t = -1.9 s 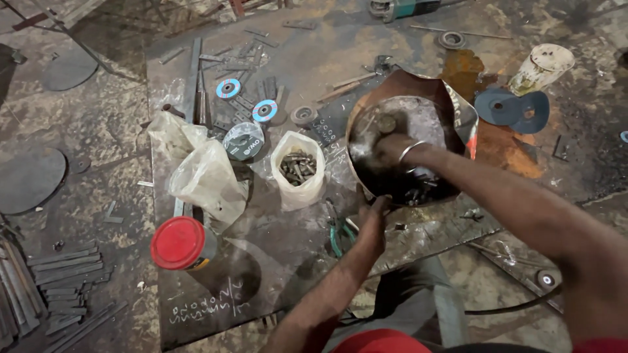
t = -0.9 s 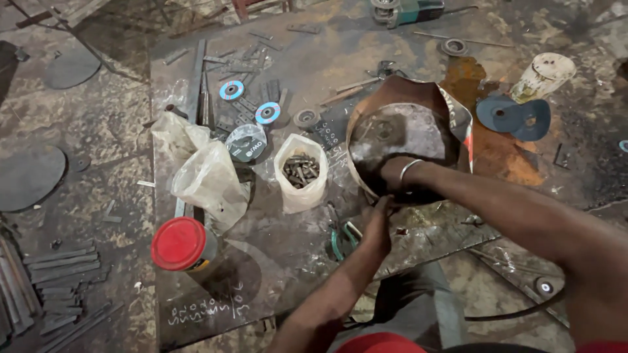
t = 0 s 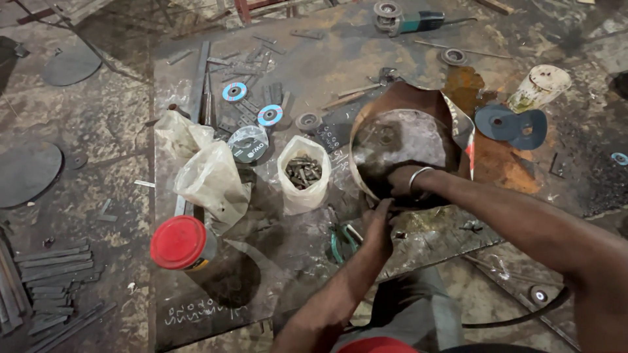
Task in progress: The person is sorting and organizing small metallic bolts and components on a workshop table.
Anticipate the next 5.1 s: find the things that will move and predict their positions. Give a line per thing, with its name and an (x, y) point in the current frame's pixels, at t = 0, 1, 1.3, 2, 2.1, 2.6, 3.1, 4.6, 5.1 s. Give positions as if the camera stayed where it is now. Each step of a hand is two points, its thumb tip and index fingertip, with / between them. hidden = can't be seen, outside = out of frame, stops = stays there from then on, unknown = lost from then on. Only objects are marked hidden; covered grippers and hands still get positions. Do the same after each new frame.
large cut-open rusty metal tin: (411, 147) (412, 147) (412, 147) (399, 152) (397, 154) (397, 147) (397, 147) (405, 155) (411, 146)
left hand: (391, 201)/(365, 186) (391, 200)/(365, 189) (393, 197)/(365, 187) (398, 181)/(390, 184) (393, 187)/(384, 184) (304, 196)/(291, 174) (296, 197)/(296, 187) (386, 216)/(392, 217) (396, 206)/(399, 215)
right hand: (394, 195)/(397, 188) (401, 202)/(399, 189) (400, 205)/(400, 193) (407, 189)/(396, 181) (405, 185)/(397, 178) (384, 146)/(378, 139) (295, 158)/(285, 158) (420, 185)/(424, 182) (406, 200)/(413, 190)

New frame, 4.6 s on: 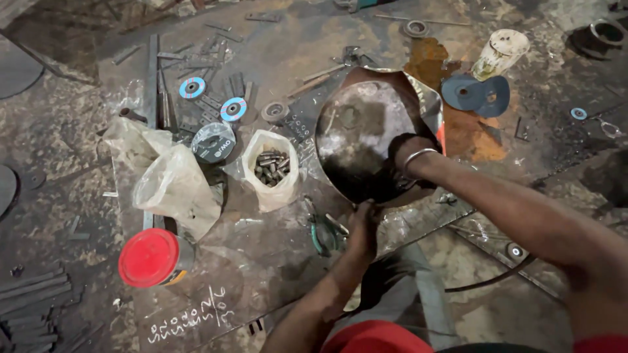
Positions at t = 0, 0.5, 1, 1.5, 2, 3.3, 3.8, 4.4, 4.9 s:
large cut-open rusty metal tin: (379, 138) (383, 128) (377, 119) (379, 128) (385, 124) (372, 128) (372, 122) stops
left hand: (368, 201)/(374, 201) (376, 191)/(380, 199) (369, 180)/(378, 178) (366, 183)/(374, 183) (366, 176)/(373, 180) (367, 166)/(374, 168) (344, 190)/(338, 178) (278, 193)/(266, 191) (237, 174)/(225, 161)
right hand: (399, 164)/(402, 160) (386, 181)/(392, 170) (379, 181)/(390, 174) (377, 182)/(378, 165) (385, 179)/(376, 166) (386, 152)/(378, 149) (388, 136)/(381, 134) (297, 137)/(285, 139) (265, 149)/(254, 153)

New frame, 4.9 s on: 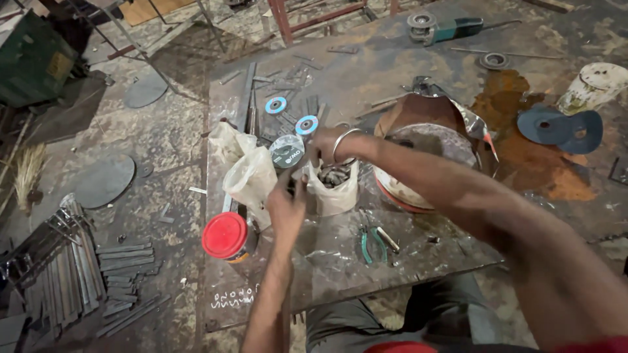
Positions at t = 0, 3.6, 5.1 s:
right hand: (328, 163)/(317, 165) (612, 272)/(600, 248) (437, 192)/(430, 189)

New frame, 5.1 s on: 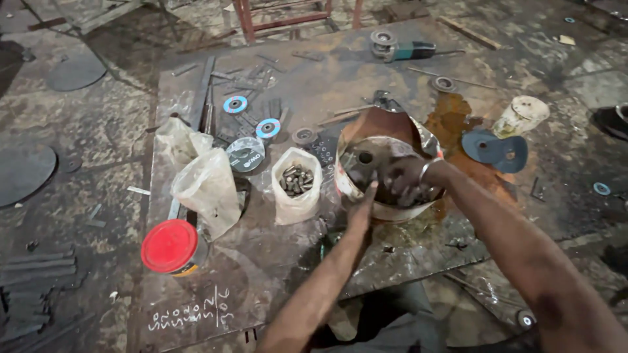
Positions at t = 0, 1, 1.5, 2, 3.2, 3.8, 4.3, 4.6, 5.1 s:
large cut-open rusty metal tin: (389, 165) (392, 164) (392, 164) (399, 164) (403, 164) stops
left hand: (373, 187)/(350, 194) (264, 182)/(263, 179) (277, 178)/(267, 170) (368, 184)/(358, 187) (366, 199)/(364, 192) (368, 200)/(360, 186) (373, 202)/(353, 186) stops
right hand: (395, 193)/(389, 189) (297, 162)/(287, 165) (372, 162)/(365, 157) (375, 191)/(375, 190) (384, 198)/(389, 196) (398, 201)/(396, 198) (426, 205)/(423, 199) (418, 201)/(414, 198) (421, 203)/(422, 203)

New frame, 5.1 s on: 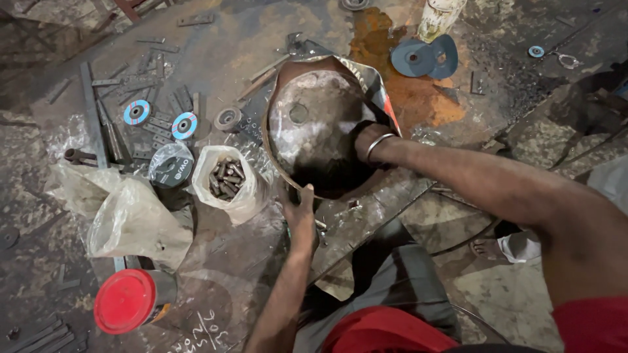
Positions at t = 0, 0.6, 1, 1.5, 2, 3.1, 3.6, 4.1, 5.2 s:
large cut-open rusty metal tin: (331, 127) (335, 127) (339, 125) (339, 126) (343, 125) (339, 135) (338, 135) (327, 132) (309, 130)
left hand: (309, 187)/(284, 175) (313, 185)/(290, 172) (317, 184)/(293, 173) (319, 183)/(297, 170) (318, 183)/(298, 172) (317, 191)/(293, 179) (313, 194)/(291, 182) (302, 189)/(284, 180) (197, 223)/(212, 226)
right hand: (365, 154)/(367, 153) (356, 168)/(360, 164) (354, 171)/(353, 169) (355, 168)/(357, 166) (344, 172)/(340, 165) (344, 163)/(346, 157) (330, 182)/(342, 173) (330, 184)/(335, 177) (243, 147)/(248, 145)

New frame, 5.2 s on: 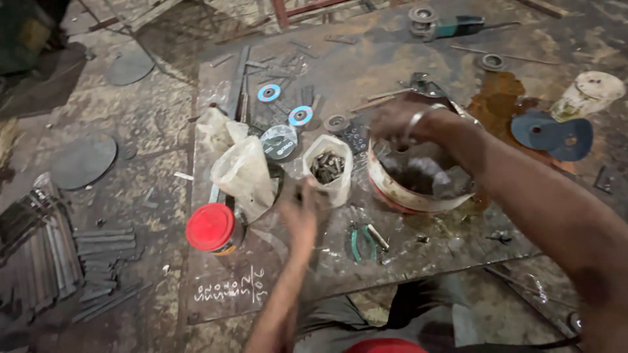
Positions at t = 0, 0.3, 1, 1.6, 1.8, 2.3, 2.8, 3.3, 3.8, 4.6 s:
white plastic bag of bolts: (329, 171) (329, 171) (325, 177) (321, 178) (324, 176) (326, 171) (321, 169) (322, 177) stops
left hand: (313, 182)/(318, 191) (305, 165)/(296, 164) (303, 162)/(294, 163) (298, 162)/(299, 165) (298, 163)/(298, 167) (309, 163)/(296, 166) (295, 161)/(300, 156) (292, 173)/(294, 170) (376, 191)/(369, 193) (389, 213)/(378, 195)
right hand: (371, 139)/(374, 140) (308, 153)/(310, 151) (328, 174)/(318, 175) (331, 168)/(330, 167) (336, 165)/(332, 165) (339, 157)/(348, 149) (341, 141)/(348, 140) (349, 150)/(356, 149) (412, 174)/(416, 165) (386, 199)/(382, 191)

